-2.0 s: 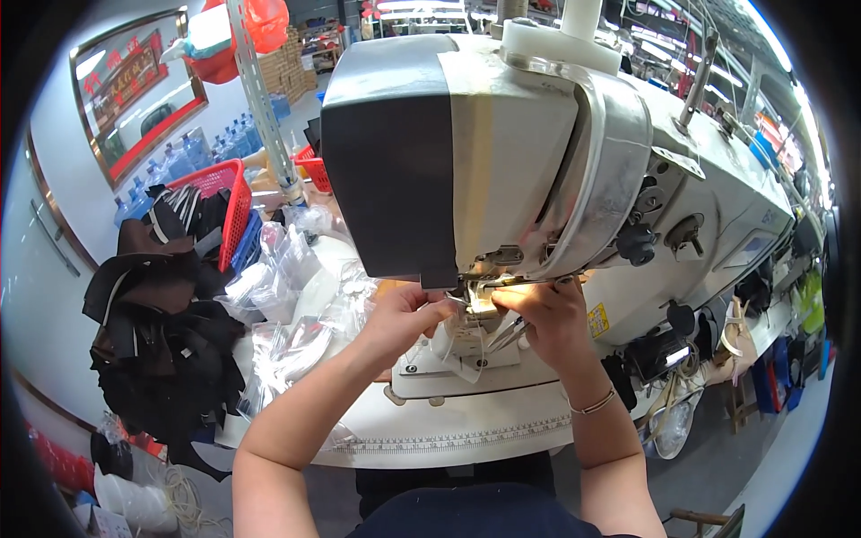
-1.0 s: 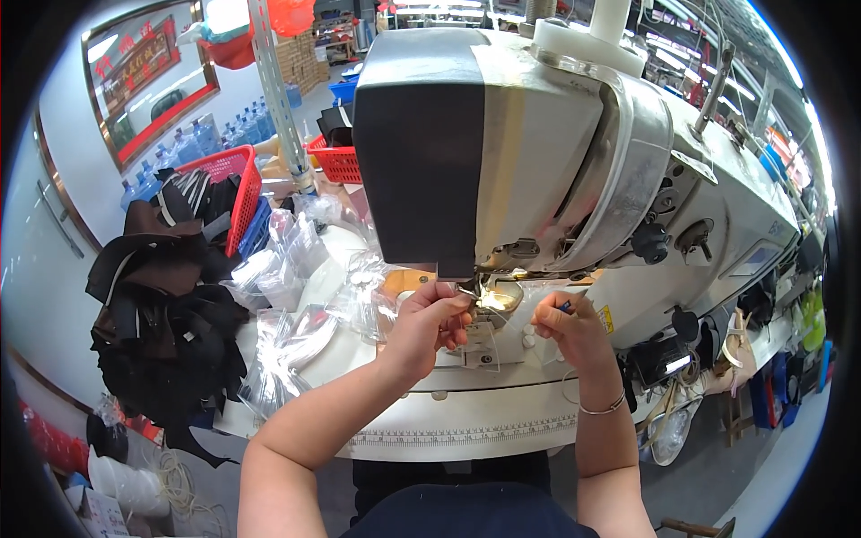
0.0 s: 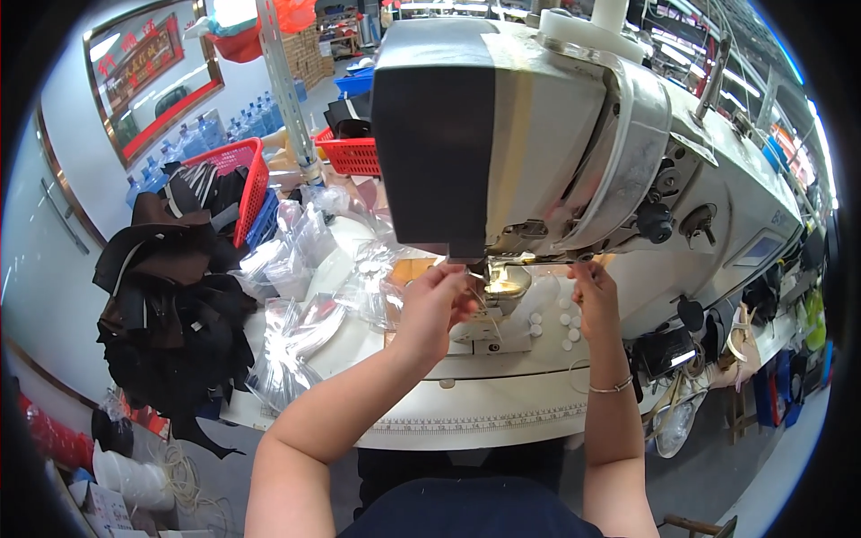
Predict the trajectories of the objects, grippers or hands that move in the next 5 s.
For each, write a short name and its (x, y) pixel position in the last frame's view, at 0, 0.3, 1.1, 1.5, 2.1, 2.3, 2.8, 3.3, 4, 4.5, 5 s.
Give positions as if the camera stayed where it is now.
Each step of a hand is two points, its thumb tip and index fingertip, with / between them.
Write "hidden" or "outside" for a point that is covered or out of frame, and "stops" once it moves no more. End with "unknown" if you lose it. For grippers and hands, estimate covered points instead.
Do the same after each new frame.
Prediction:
metal thread snips: hidden hidden hidden (419, 395) (443, 398) (427, 401) (429, 403) (432, 401) (516, 373) (423, 403) (527, 392)
clear plastic piece with white button: (479, 289) (364, 248) (395, 388) (403, 404) (405, 402) (404, 403) (404, 407) (408, 404) (398, 369) (384, 399) (365, 216)
left hand: (463, 273)/(466, 269) (353, 248)/(354, 244) (380, 402)/(393, 398) (391, 401)/(405, 417) (394, 400)/(407, 413) (393, 402)/(407, 414) (397, 408)/(408, 419) (403, 410)/(416, 420) (390, 380)/(387, 369) (374, 403)/(395, 386) (362, 215)/(366, 205)
right hand: (576, 262)/(570, 267) (570, 331)/(555, 344) (503, 473)/(523, 422) (433, 415)/(438, 385) (438, 410)/(445, 385) (430, 417)/(438, 392) (436, 416)/(443, 394) (441, 415)/(449, 390) (506, 375)/(515, 355) (429, 420)/(435, 391) (521, 399)/(529, 385)

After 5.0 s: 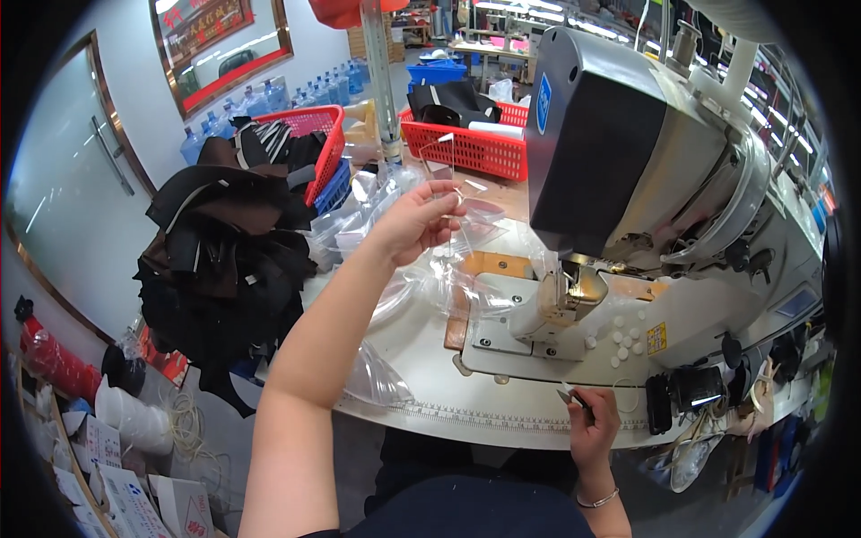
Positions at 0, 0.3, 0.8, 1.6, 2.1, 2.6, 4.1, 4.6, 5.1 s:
metal thread snips: (576, 398) (609, 409) (621, 353) (641, 371) (616, 386) (611, 383) (558, 387) (525, 388) (532, 393)
clear plastic piece with white button: (455, 200) (454, 242) hidden hidden hidden hidden hidden hidden hidden
white round button: hidden hidden hidden (617, 365) (595, 385) hidden hidden hidden hidden
bundle of clear plastic pieces: (366, 336) (366, 336) (366, 336) (366, 336) (366, 336) (366, 336) (324, 344) stops
left hand: (455, 199)/(456, 190) (442, 252)/(429, 237) (540, 414)/(536, 400) (616, 373)/(618, 358) (587, 390)/(593, 378) (589, 385)/(590, 376) (320, 342)/(303, 318) (314, 331)/(301, 306) (322, 295)/(321, 293)
right hand: (570, 404)/(579, 392) (598, 405)/(610, 393) (617, 357)/(623, 356) (625, 364)/(624, 362) (597, 388)/(594, 385) (599, 383)/(600, 385) (533, 388)/(533, 384) (501, 394)/(499, 389) (506, 399)/(504, 395)

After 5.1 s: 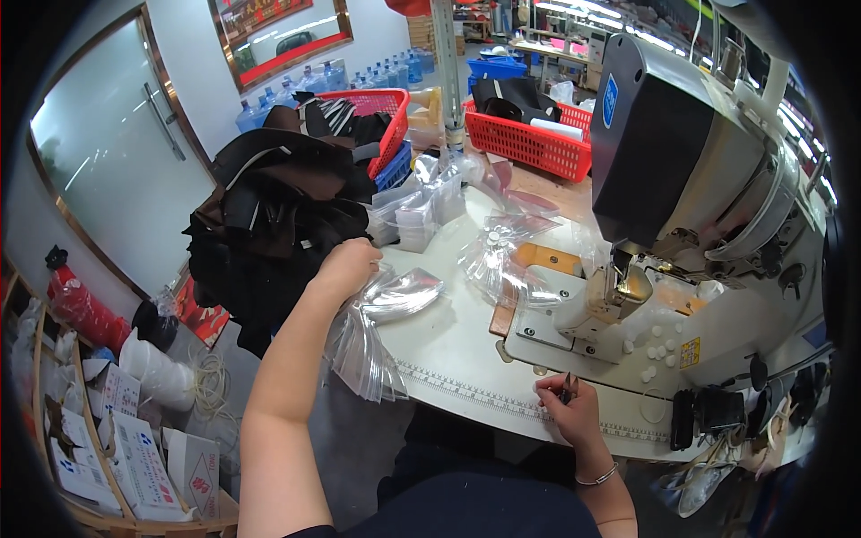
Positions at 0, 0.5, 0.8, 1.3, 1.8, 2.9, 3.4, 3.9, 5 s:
metal thread snips: (568, 389) (560, 389) (572, 382) (563, 382) (500, 303) (598, 394) (583, 393) stops
clear plastic piece: hidden hidden (373, 302) (350, 331) (421, 420) (565, 397) (558, 399) stops
white round button: hidden hidden hidden hidden hidden (565, 397) (547, 400) stops
left hand: (375, 267)/(375, 264) (387, 274)/(380, 260) (394, 259)/(385, 258) (363, 364)/(361, 359) (411, 425)/(427, 433) (561, 402)/(574, 393) (541, 400)/(547, 389) stops
right hand: (542, 391)/(541, 387) (538, 393)/(536, 388) (549, 387)/(546, 383) (536, 386)/(535, 380) (466, 317)/(459, 303) (568, 396)/(566, 393) (554, 398)/(549, 397) (555, 406)/(552, 403) (557, 408)/(559, 393)

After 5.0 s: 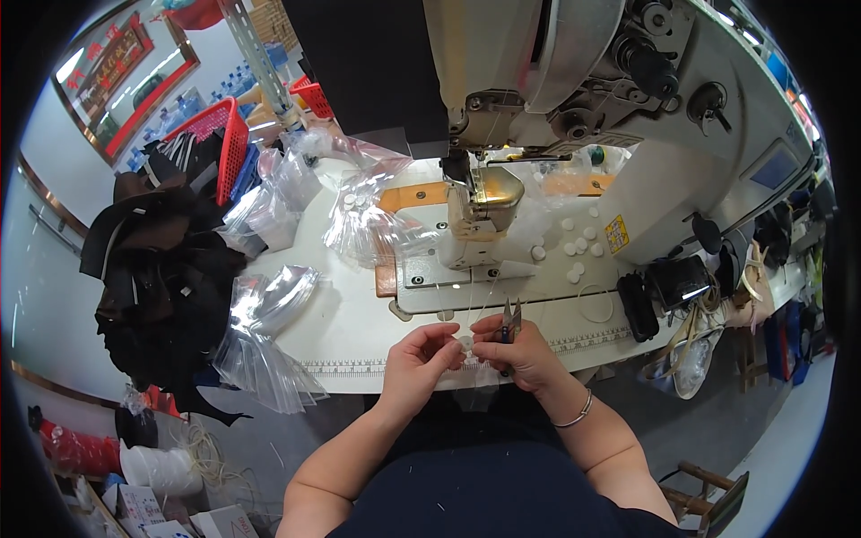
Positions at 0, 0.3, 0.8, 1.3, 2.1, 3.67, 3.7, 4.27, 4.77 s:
metal thread snips: (510, 324) (513, 322) (510, 323) (513, 325) hidden hidden hidden (579, 217) (579, 208)
clear plastic piece: (475, 342) (471, 341) (470, 342) (470, 341) (462, 226) (471, 217) stops
white round button: (465, 343) (462, 342) (463, 342) (466, 343) (458, 218) hidden hidden hidden hidden
left hand: (456, 346)/(455, 329) (458, 347)/(458, 338) (456, 348)/(456, 341) (456, 347)/(457, 343) (456, 211)/(451, 216) (452, 196)/(457, 204) (449, 197)/(455, 204) (455, 199)/(451, 207) (452, 204)/(459, 205)
right hand: (478, 351)/(477, 332) (476, 347)/(478, 330) (475, 349)/(474, 326) (475, 346)/(479, 331) (547, 224)/(533, 206) (545, 178)/(547, 160) (548, 181)/(553, 160) (558, 208)/(555, 216) (556, 180)/(556, 187)

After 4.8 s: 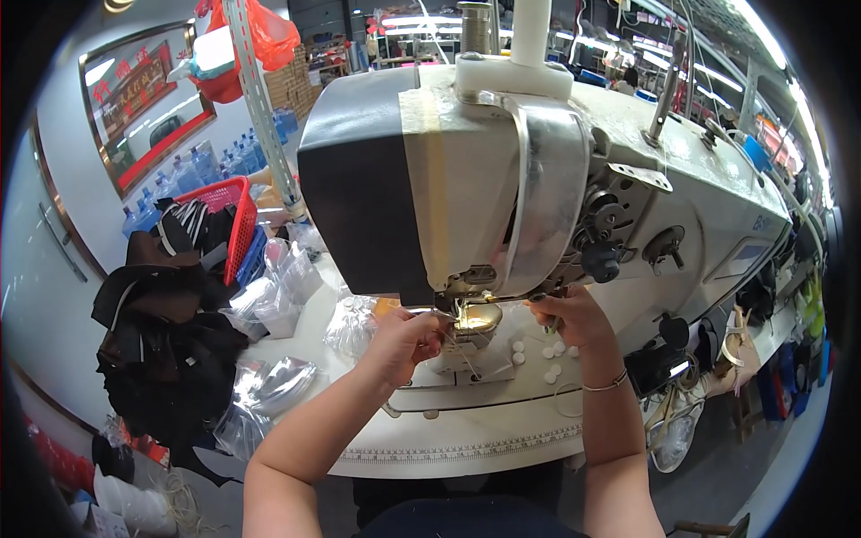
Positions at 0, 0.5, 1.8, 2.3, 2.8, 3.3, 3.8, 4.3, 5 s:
metal thread snips: (553, 320) hidden (497, 368) (509, 349) (514, 352) (519, 356) (536, 340) (539, 309) (513, 327)
left hand: (439, 320)/(445, 321) (443, 322)/(442, 322) (461, 308)/(470, 287) (450, 311)/(455, 300) (440, 316)/(446, 320) (443, 316)/(441, 325) (454, 329)/(444, 339) (439, 309)/(441, 287) (443, 325)/(440, 331)
right hand: (533, 296)/(533, 302) (525, 270)/(525, 251) (509, 342)/(489, 330) (514, 326)/(498, 313) (507, 302)/(503, 294) (492, 354)/(491, 364) (517, 309)/(523, 323) (524, 290)/(525, 287) (515, 318)/(494, 306)

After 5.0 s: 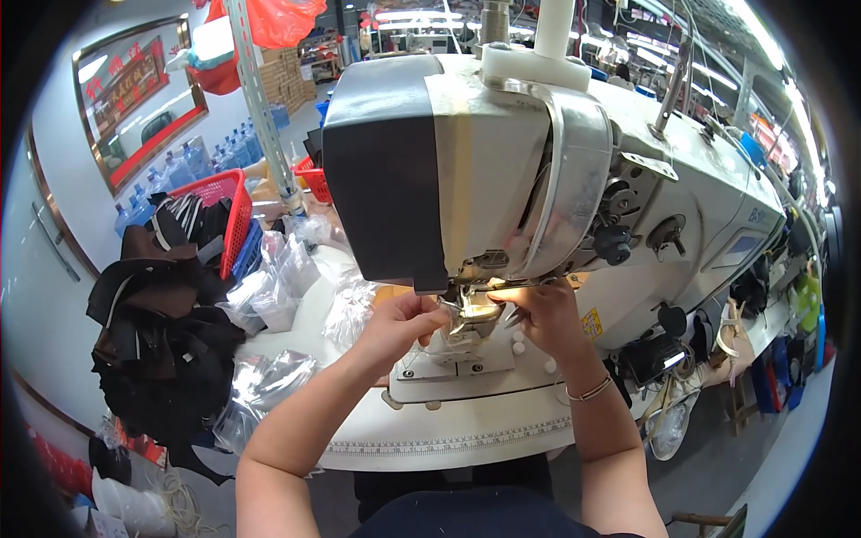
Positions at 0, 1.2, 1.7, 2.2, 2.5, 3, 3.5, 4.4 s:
metal thread snips: (515, 317) (529, 343) hidden hidden hidden (366, 387) (382, 390) (397, 419)
clear plastic piece: (461, 315) (460, 318) (460, 315) (460, 315) (362, 267) (341, 396) (369, 401) (382, 425)
white round button: hidden hidden hidden hidden (362, 261) (340, 391) (369, 398) (385, 424)
left hand: (447, 315)/(443, 322) (445, 304)/(442, 312) (453, 311)/(448, 327) (452, 305)/(446, 314) (355, 269)/(351, 274) (329, 399)/(321, 373) (357, 404)/(353, 379) (375, 429)/(389, 434)
right hand: (517, 308)/(497, 296) (507, 341)/(501, 351) (522, 294)/(526, 297) (544, 288)/(545, 284) (541, 342)/(533, 342) (378, 401)/(372, 377) (391, 404)/(386, 386) (412, 433)/(407, 411)

